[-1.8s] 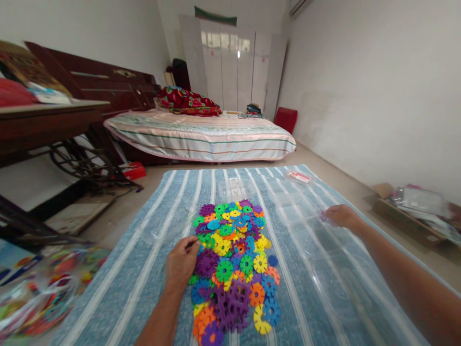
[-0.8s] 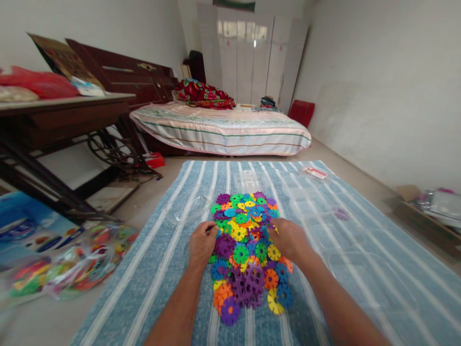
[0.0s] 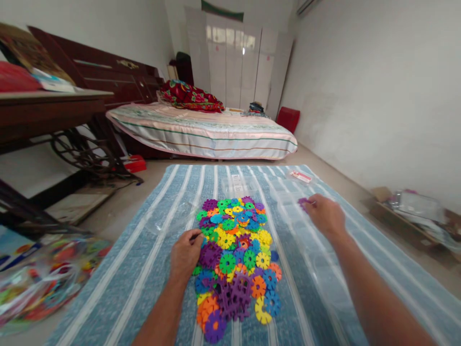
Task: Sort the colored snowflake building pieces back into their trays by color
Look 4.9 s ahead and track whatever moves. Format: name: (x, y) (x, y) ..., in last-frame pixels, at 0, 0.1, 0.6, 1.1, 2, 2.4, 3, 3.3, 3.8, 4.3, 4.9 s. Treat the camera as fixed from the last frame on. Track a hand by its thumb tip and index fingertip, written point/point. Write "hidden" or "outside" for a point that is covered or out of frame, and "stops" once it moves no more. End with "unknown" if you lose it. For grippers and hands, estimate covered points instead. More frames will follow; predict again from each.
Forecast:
purple toothed piece: (305, 203) (326, 199) (330, 221) stops
yellow snowflake disc: (263, 259) (263, 259) (264, 261) (264, 262) (312, 239) stops
yellow snowflake disc: hidden hidden hidden hidden hidden hidden (265, 244) (266, 247) (316, 245) stops
blue snowflake disc: (269, 280) (269, 280) (269, 280) (269, 280) (269, 280) (269, 280) (269, 280) (269, 280) (269, 280) (276, 288) (339, 280)
right hand: (306, 203)/(308, 204) (326, 199)/(330, 200) (266, 260)/(265, 258) (266, 264)/(264, 266) (275, 258)/(273, 264) (274, 261)/(271, 265) (266, 243)/(265, 249) (270, 244)/(266, 251) (289, 249)/(287, 248) (285, 276)/(282, 282) (280, 314)/(278, 307)

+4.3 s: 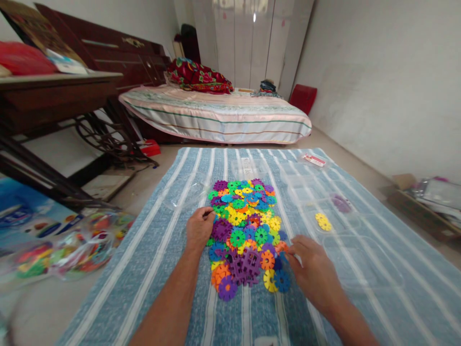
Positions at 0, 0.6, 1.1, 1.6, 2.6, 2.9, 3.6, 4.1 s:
blue snowflake disc: (282, 260) (346, 257) (346, 257) (346, 257) hidden hidden hidden hidden
blue snowflake disc: (282, 280) (283, 277) (303, 277) (348, 256) stops
green snowflake disc: (261, 235) (261, 235) (261, 235) (261, 235) (261, 235) (260, 235) (298, 190) (296, 194)
right hand: (291, 251)/(287, 256) (284, 283)/(282, 277) (303, 274)/(306, 278) (287, 266)/(286, 266) (246, 288)/(246, 266) (256, 253)/(255, 240) (297, 191)/(298, 192) (254, 237)/(253, 229)

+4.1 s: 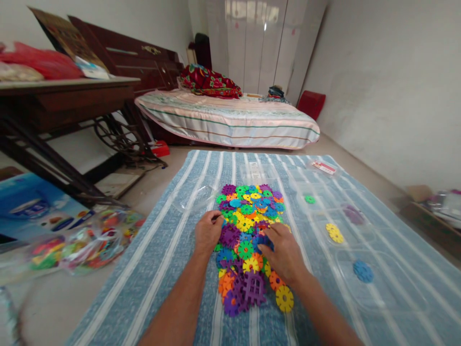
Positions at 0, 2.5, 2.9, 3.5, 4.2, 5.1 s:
yellow snowflake disc: (251, 266) (251, 266) (251, 266) (250, 269) (250, 270) (343, 224)

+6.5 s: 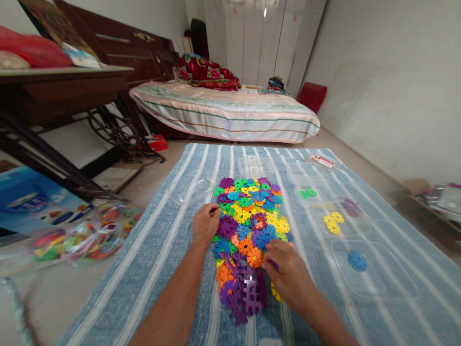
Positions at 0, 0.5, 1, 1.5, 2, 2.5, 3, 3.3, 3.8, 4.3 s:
orange snowflake disc: (254, 257) (254, 257) (255, 256) (271, 236) (302, 179) stops
purple snowflake disc: (275, 260) (275, 260) (275, 260) (275, 260) (275, 260) (275, 260) (275, 260) (277, 261) (276, 267) (320, 225)
right hand: (266, 261)/(264, 268) (256, 262)/(253, 249) (257, 264)/(251, 260) (274, 232)/(274, 237) (303, 160)/(304, 163) (272, 256)/(271, 261) (290, 262)/(284, 262) (283, 263)/(278, 258) (277, 266)/(274, 265) (328, 221)/(325, 226)

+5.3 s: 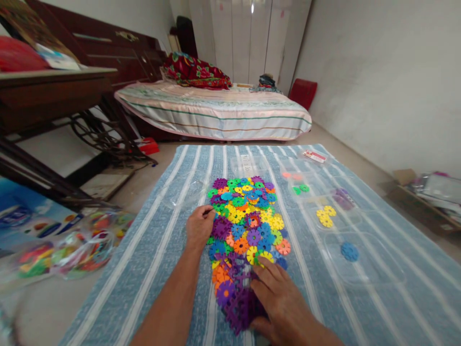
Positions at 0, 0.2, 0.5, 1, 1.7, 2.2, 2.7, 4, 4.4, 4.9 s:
purple square window piece: (249, 306) (255, 296) (326, 210) (344, 194) (344, 194) (344, 194) hidden hidden hidden hidden
purple square toothed piece: hidden hidden (241, 297) (241, 297) (240, 313) (334, 207) (345, 194) hidden hidden hidden
purple square frame piece: hidden hidden (247, 285) (247, 285) (247, 285) (247, 285) (247, 285) (346, 195) (348, 199) (348, 199)
right hand: (251, 323)/(248, 289) (255, 317)/(257, 307) (330, 211)/(331, 213) (300, 231)/(298, 234) (232, 318)/(238, 298) (342, 203)/(340, 206) (324, 206)/(323, 207) (346, 198)/(350, 202) (264, 259)/(264, 265) (227, 272)/(229, 253)

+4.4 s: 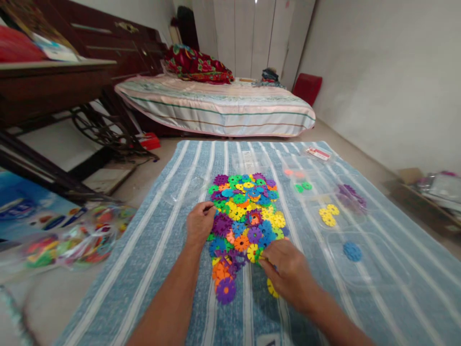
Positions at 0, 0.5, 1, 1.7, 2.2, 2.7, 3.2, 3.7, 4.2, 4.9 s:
purple toothed piece: (233, 261) (228, 264) (240, 261) (356, 194) (352, 199) (352, 199) hidden hidden hidden hidden
purple snowflake disc: (226, 290) (226, 290) (226, 290) (226, 290) (220, 294) (247, 282) hidden hidden hidden hidden
dark purple toothed piece: (241, 259) (241, 259) (241, 259) (241, 259) (241, 259) (241, 259) (241, 259) (241, 259) (235, 261) (355, 195)
right hand: (264, 257)/(264, 264) (227, 270)/(229, 250) (247, 260)/(240, 262) (361, 185)/(363, 185) (223, 302)/(223, 285) (254, 278)/(248, 281) (336, 205)/(334, 207) (240, 273)/(240, 262) (242, 270)/(236, 268) (362, 194)/(363, 196)

